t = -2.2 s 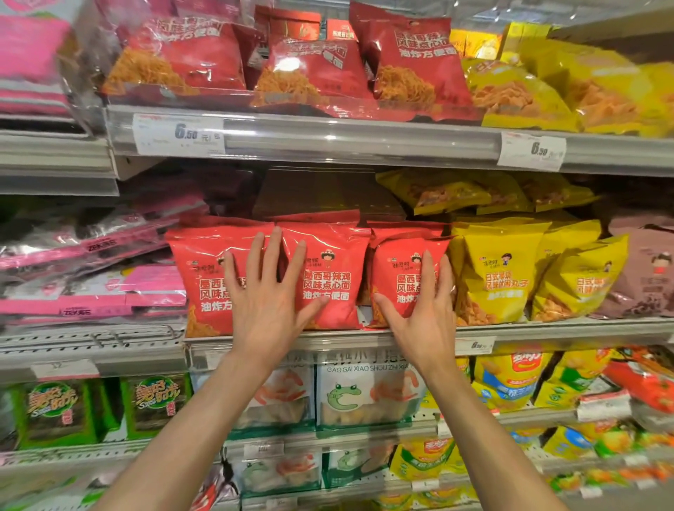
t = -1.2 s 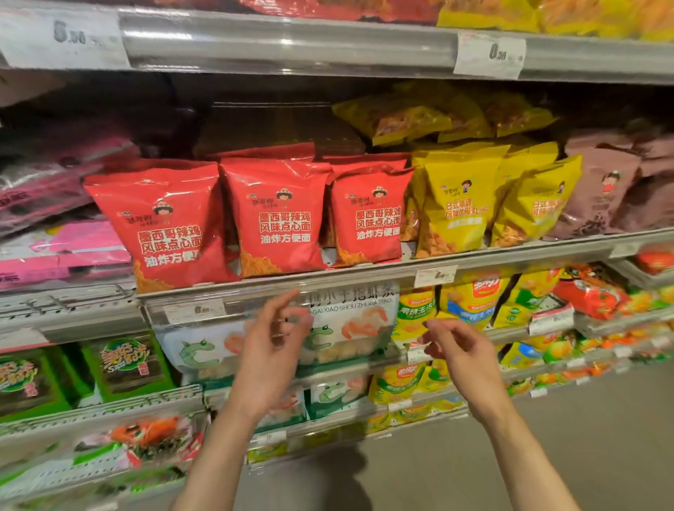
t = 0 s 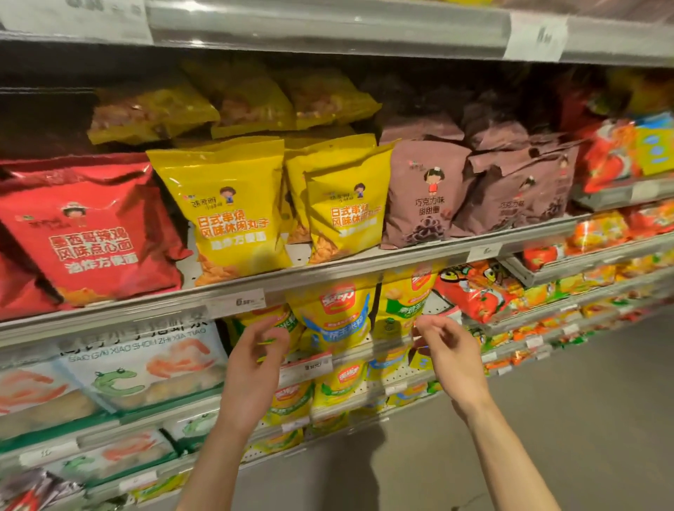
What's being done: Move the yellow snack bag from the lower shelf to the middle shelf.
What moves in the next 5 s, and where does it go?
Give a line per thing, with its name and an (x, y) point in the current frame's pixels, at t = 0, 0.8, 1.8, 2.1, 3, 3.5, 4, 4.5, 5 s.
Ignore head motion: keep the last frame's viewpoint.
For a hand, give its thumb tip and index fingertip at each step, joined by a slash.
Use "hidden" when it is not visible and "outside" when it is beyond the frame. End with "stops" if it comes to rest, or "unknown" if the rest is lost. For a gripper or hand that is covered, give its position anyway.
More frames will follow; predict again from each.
yellow corn pouch with blue label: (335, 313) (335, 313) (335, 313) (337, 319) (320, 328) (324, 340) (353, 326) (362, 318) (343, 320)
left hand: (284, 330)/(282, 317) (370, 313)/(369, 304) (331, 292)/(312, 294) (336, 300)/(329, 312) (314, 338)/(304, 326) (318, 345)/(313, 327) (369, 333)/(345, 316) (375, 324)/(351, 309) (355, 328)/(327, 315)
right hand: (419, 323)/(414, 322) (454, 293)/(451, 293) (386, 305)/(384, 296) (372, 305)/(372, 290) (351, 317)/(351, 314) (359, 333)/(363, 324) (394, 301)/(385, 297) (445, 295)/(443, 293) (427, 298)/(428, 277)

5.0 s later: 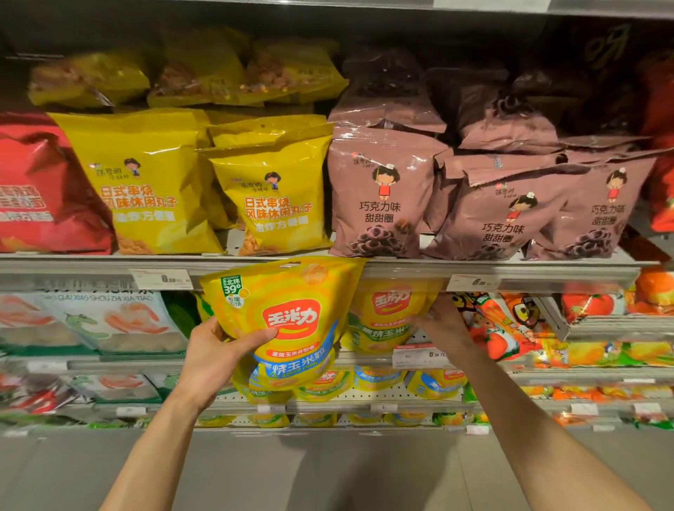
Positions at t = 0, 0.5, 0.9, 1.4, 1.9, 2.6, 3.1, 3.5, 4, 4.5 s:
yellow corn pouch with blue label: (290, 321) (236, 328) (214, 327) (222, 330) (323, 352) (397, 327) (395, 321) (394, 319) (395, 319) (395, 313)
yellow corn pouch with green label: (388, 314) (345, 314) (307, 314) (306, 314) (301, 313) (293, 311) stops
left hand: (269, 335)/(257, 312) (214, 338)/(207, 317) (189, 336)/(184, 315) (195, 339)/(191, 317) (301, 359)/(294, 335) (381, 345)/(361, 328) (387, 327)/(367, 310) (377, 309)/(360, 315) (380, 300)/(361, 317) (389, 305)/(361, 296)
right hand: (405, 321)/(416, 297) (360, 311)/(360, 304) (312, 309)/(314, 305) (315, 312)/(321, 310) (350, 384)/(344, 357) (419, 338)/(418, 323) (423, 324)/(423, 314) (416, 312)/(426, 296) (415, 307)/(424, 300) (414, 303)/(421, 306)

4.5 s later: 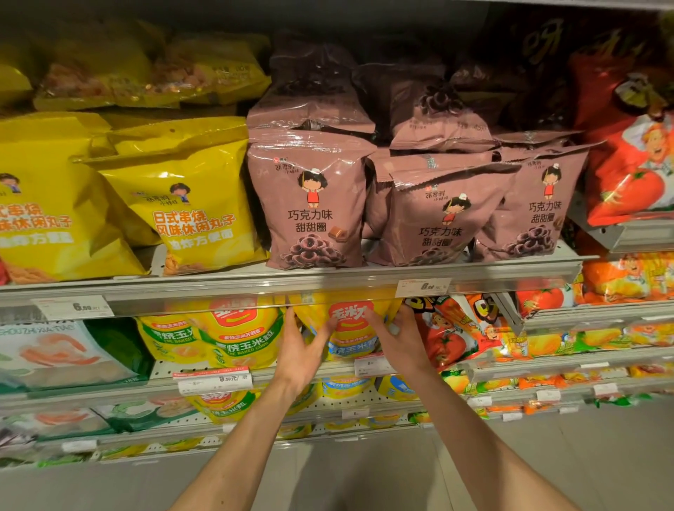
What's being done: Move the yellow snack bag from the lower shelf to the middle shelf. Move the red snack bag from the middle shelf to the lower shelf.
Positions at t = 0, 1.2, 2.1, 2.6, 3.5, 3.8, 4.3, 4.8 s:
yellow corn pouch with green label: (238, 329) (241, 329) (253, 330) (263, 330) (252, 331) stops
left hand: (338, 316)/(314, 307) (228, 335)/(203, 343) (232, 314)/(194, 304) (240, 311)/(214, 307) (278, 341)/(275, 332) (336, 336)/(335, 326) (376, 325)/(374, 314) (413, 322)/(413, 314)
right hand: (367, 310)/(377, 312) (356, 310)/(380, 294) (377, 312)/(375, 311) (366, 308)/(365, 300) (411, 355)/(409, 350) (473, 341)/(471, 343) (564, 359)/(554, 353) (576, 313)/(573, 313)

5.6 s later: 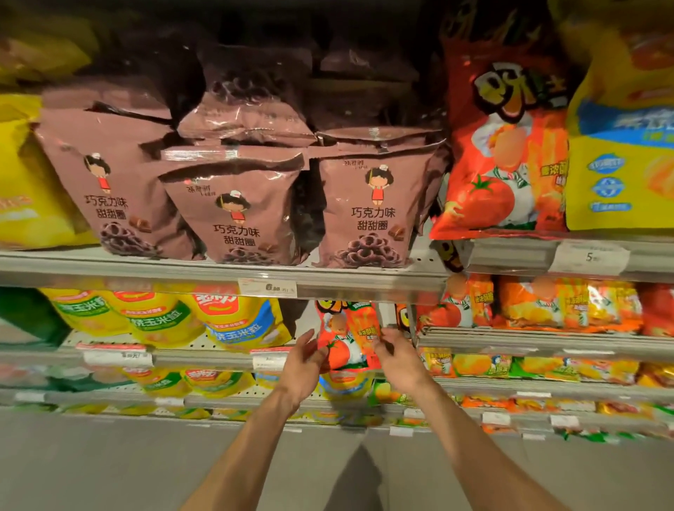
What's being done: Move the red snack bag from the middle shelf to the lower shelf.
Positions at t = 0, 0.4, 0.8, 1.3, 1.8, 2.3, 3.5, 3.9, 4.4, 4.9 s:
red tomato-flavor potato snack bag: (349, 335) (353, 355) (350, 368) (377, 374) (561, 329) outside outside outside outside outside
yellow corn pouch with blue label: (630, 132) (630, 132) (630, 132) (630, 132) (630, 132) (630, 132) (642, 134) (574, 163) (572, 180) (559, 216)
left hand: (322, 350)/(316, 334) (330, 350)/(327, 355) (338, 380)/(328, 350) (353, 406)/(347, 362) (546, 365)/(527, 304) (640, 189)/(587, 150) outside/(642, 120) (574, 182)/(534, 133) (640, 194)/(578, 151) (572, 245)/(517, 182)
right hand: (374, 340)/(379, 331) (364, 352)/(370, 359) (372, 395)/(374, 377) (405, 403)/(409, 369) (598, 350)/(578, 297) outside outside outside outside outside

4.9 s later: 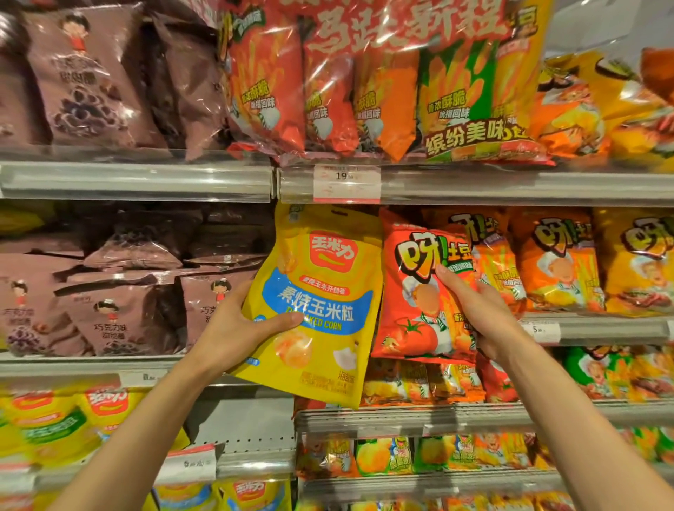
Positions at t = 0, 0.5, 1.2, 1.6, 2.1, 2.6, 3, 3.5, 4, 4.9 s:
red tomato-flavor potato snack bag: (424, 290) (405, 267) (396, 259) stops
yellow corn pouch with blue label: (316, 303) (279, 287) (289, 285) (292, 285) (286, 303) (245, 364) (224, 404) (229, 412) stops
left hand: (297, 319)/(282, 284) (264, 306)/(245, 285) (276, 302)/(254, 280) (279, 301)/(259, 278) (265, 336)/(248, 311) (204, 409)/(199, 376) (195, 426)/(178, 424) (216, 426)/(190, 428) (203, 408)/(190, 414) (215, 406)/(201, 399)
right hand: (436, 265)/(448, 274) (416, 232)/(442, 239) (385, 265)/(409, 239) (384, 283)/(411, 247) (360, 304)/(362, 304) (262, 395)/(271, 363) (234, 422)/(252, 406) (249, 420)/(252, 414) (238, 406)/(247, 401) (251, 394)/(263, 398)

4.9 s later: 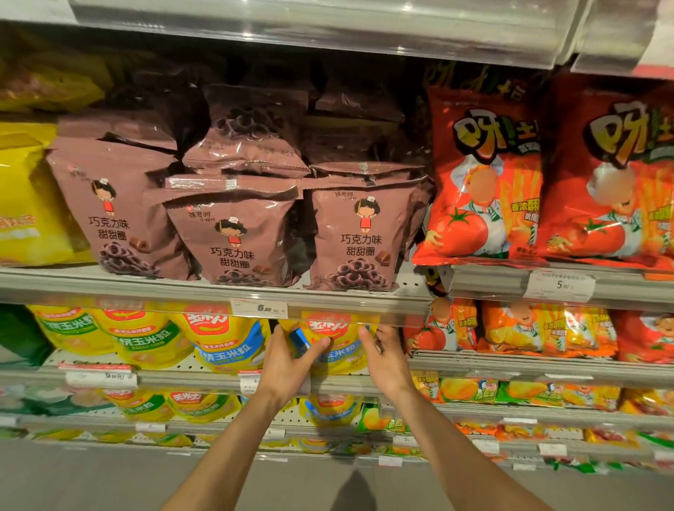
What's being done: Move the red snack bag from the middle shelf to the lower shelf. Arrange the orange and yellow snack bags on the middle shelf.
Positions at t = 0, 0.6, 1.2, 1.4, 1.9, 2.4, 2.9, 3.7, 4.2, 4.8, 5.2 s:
left hand: (329, 340)/(306, 328) (309, 334)/(294, 331) (269, 351)/(272, 347) (264, 360)/(266, 355) (350, 372)/(354, 369) (590, 354)/(606, 351) outside outside outside outside outside
right hand: (361, 328)/(366, 329) (354, 341)/(361, 340) (385, 363)/(379, 361) (404, 379)/(396, 376) (506, 397)/(497, 395) outside outside outside outside outside outside

